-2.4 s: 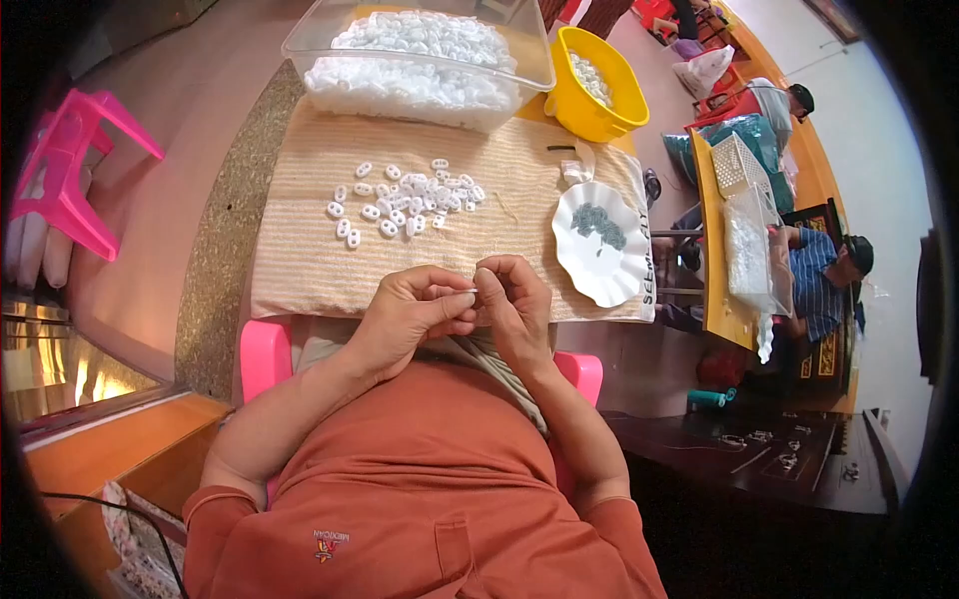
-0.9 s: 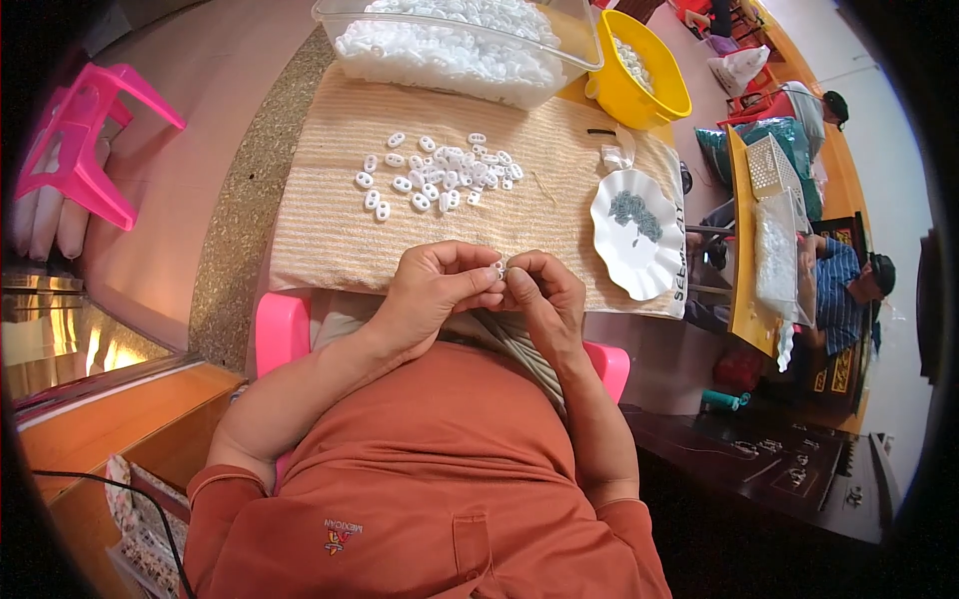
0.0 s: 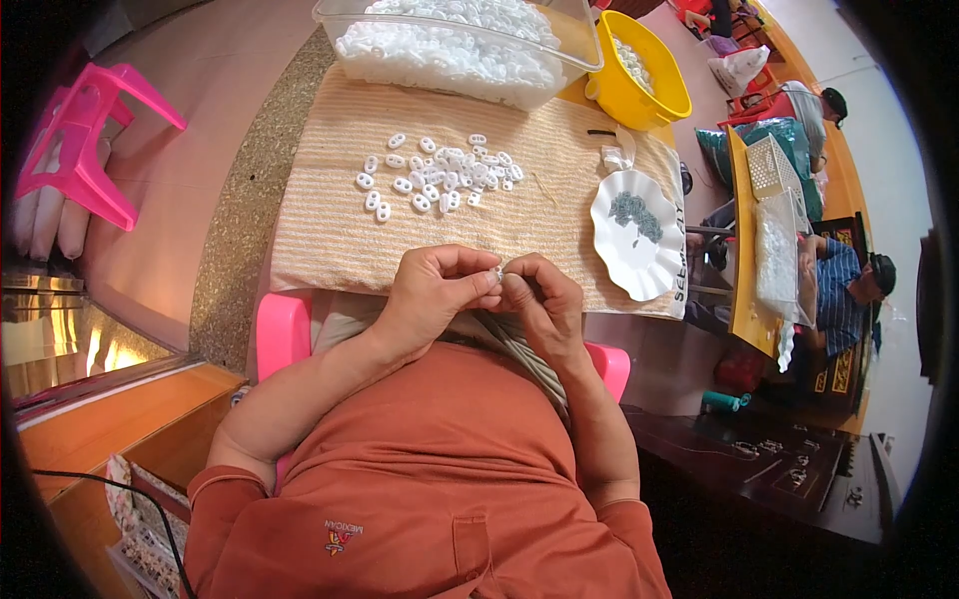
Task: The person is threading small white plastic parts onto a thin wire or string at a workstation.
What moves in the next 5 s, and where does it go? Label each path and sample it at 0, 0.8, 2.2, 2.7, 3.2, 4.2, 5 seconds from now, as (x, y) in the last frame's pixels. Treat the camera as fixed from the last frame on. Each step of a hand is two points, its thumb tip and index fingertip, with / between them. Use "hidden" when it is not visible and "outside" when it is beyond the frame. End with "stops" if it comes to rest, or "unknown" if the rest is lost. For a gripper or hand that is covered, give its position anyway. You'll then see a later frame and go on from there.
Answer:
white plastic cord-lock insert: (498, 274) (501, 280) (476, 241) (463, 231) (465, 235) hidden (475, 243)
white two-hole cord-lock housing: hidden hidden hidden (466, 197) (513, 224) (506, 234) (510, 232)
left hand: (492, 276)/(496, 262) (497, 284)/(504, 274) (467, 249)/(470, 236) (452, 236)/(455, 224) (455, 238)/(458, 227) unknown
right hand: (509, 278)/(505, 279) (509, 276)/(500, 283) (491, 224)/(485, 207) (462, 220)/(466, 213) (508, 229)/(502, 219) (502, 247)/(500, 220) (513, 236)/(505, 226)

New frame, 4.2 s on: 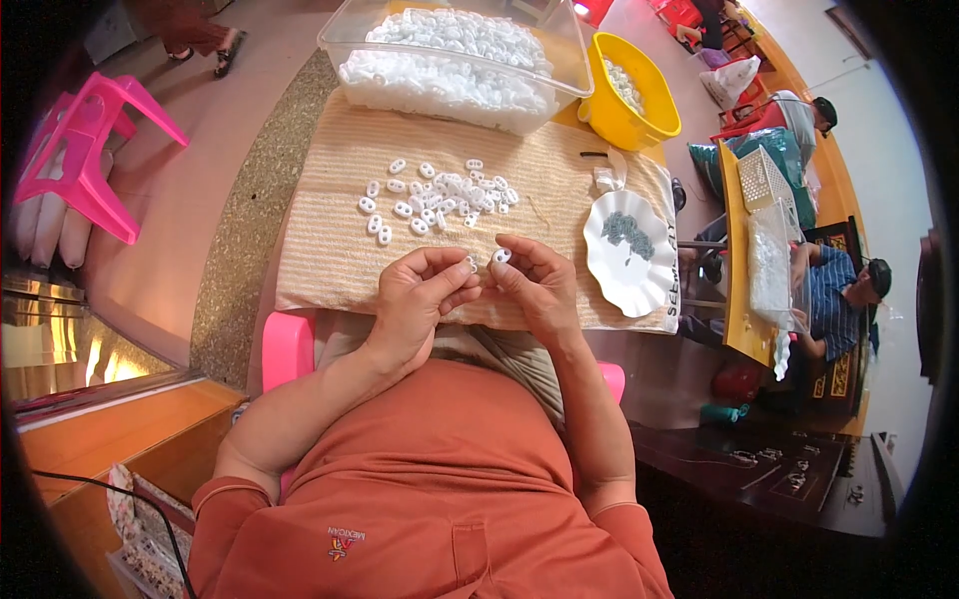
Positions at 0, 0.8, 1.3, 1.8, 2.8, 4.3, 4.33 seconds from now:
right hand: (498, 268)/(496, 242) (509, 257)/(501, 248) (505, 262)/(506, 249) (520, 273)/(512, 257) (524, 279)/(515, 263) (503, 287)/(494, 259) (503, 287)/(494, 259)

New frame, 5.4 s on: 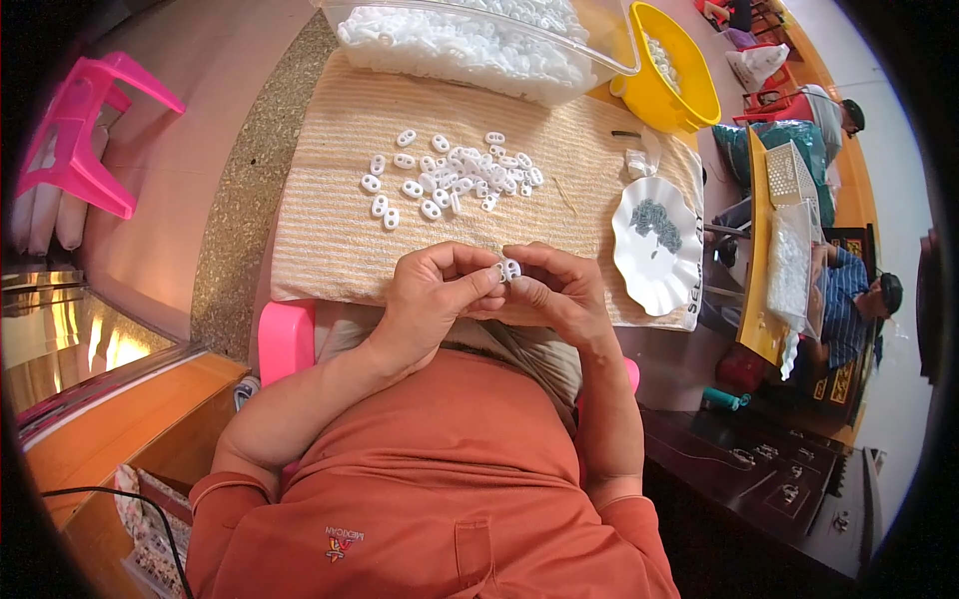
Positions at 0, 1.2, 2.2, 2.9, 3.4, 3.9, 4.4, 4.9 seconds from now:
white two-hole cord-lock housing: (512, 270) (513, 274) (514, 284) stops
right hand: (517, 286)/(507, 254) (518, 290)/(506, 259) (518, 299)/(507, 268) (516, 301)/(506, 268) (516, 302)/(507, 269) (515, 304)/(504, 270) (517, 298)/(505, 266) (515, 307)/(505, 271)

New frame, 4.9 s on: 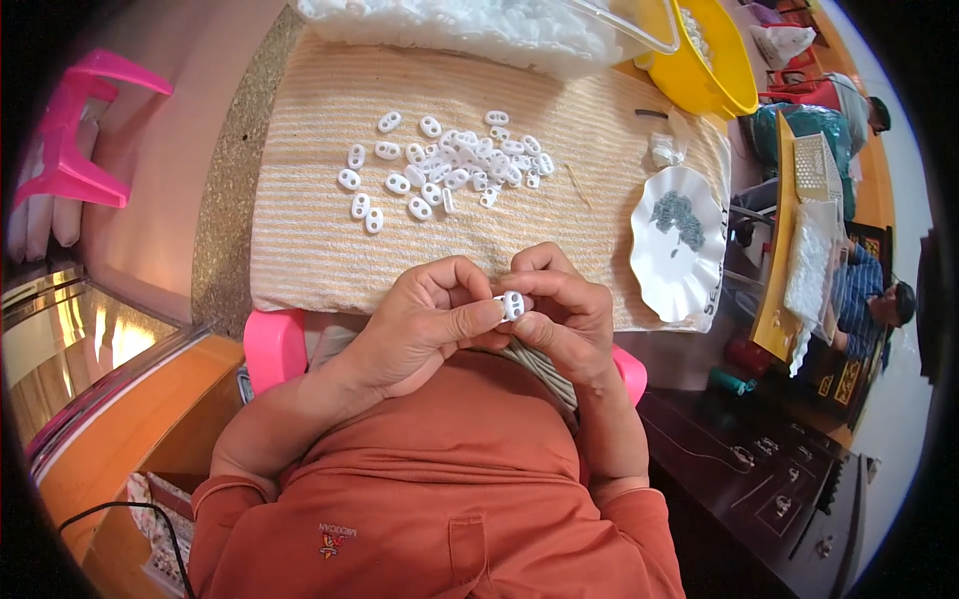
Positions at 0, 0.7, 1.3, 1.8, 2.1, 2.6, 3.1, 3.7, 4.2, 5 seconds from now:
white two-hole cord-lock housing: (512, 305) (509, 301) (572, 269) (817, 145) hidden hidden hidden hidden hidden hidden
right hand: (514, 327)/(504, 284) (510, 318)/(504, 285) (571, 278)/(579, 251) (802, 132)/(816, 114) (709, 134)/(712, 117) (547, 210)/(551, 190) (537, 181)/(540, 173) (545, 204)/(547, 197) (515, 301)/(517, 287) (679, 244)/(684, 238)

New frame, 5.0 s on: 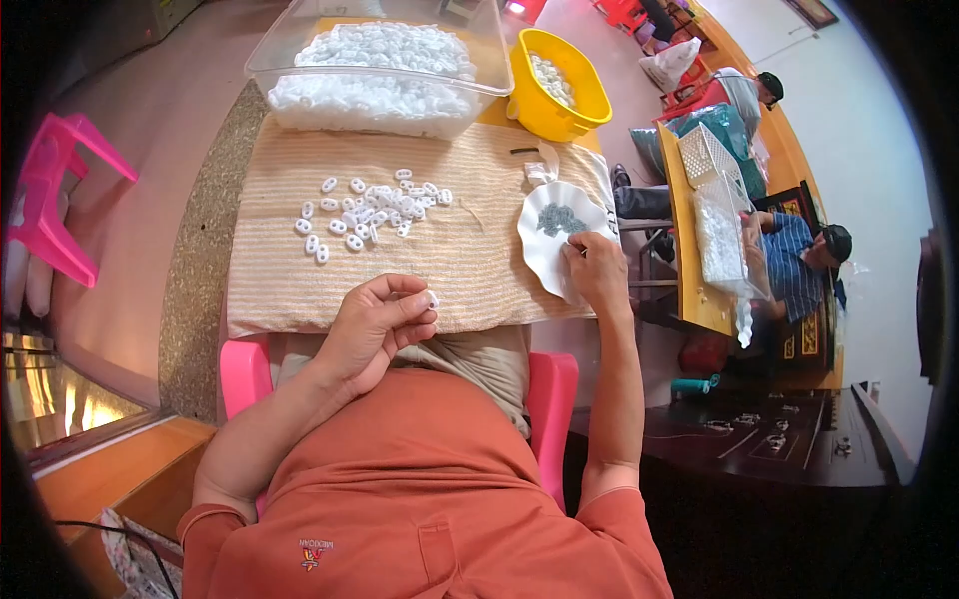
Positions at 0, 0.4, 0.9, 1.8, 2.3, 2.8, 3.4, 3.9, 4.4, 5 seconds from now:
white plastic cord-lock insert: (432, 299) (432, 300) (433, 300) (436, 301) (446, 312) (446, 315) (444, 310) stops
tiny metal spring: hidden hidden hidden (571, 247) hidden hidden (450, 306) (450, 305) hidden hidden
right hand: (573, 246)/(577, 242) (571, 253)/(569, 250) (576, 250)/(574, 246) (575, 251)/(574, 245) (454, 311)/(454, 310) (453, 311)/(451, 314) (457, 309)/(450, 303) stops

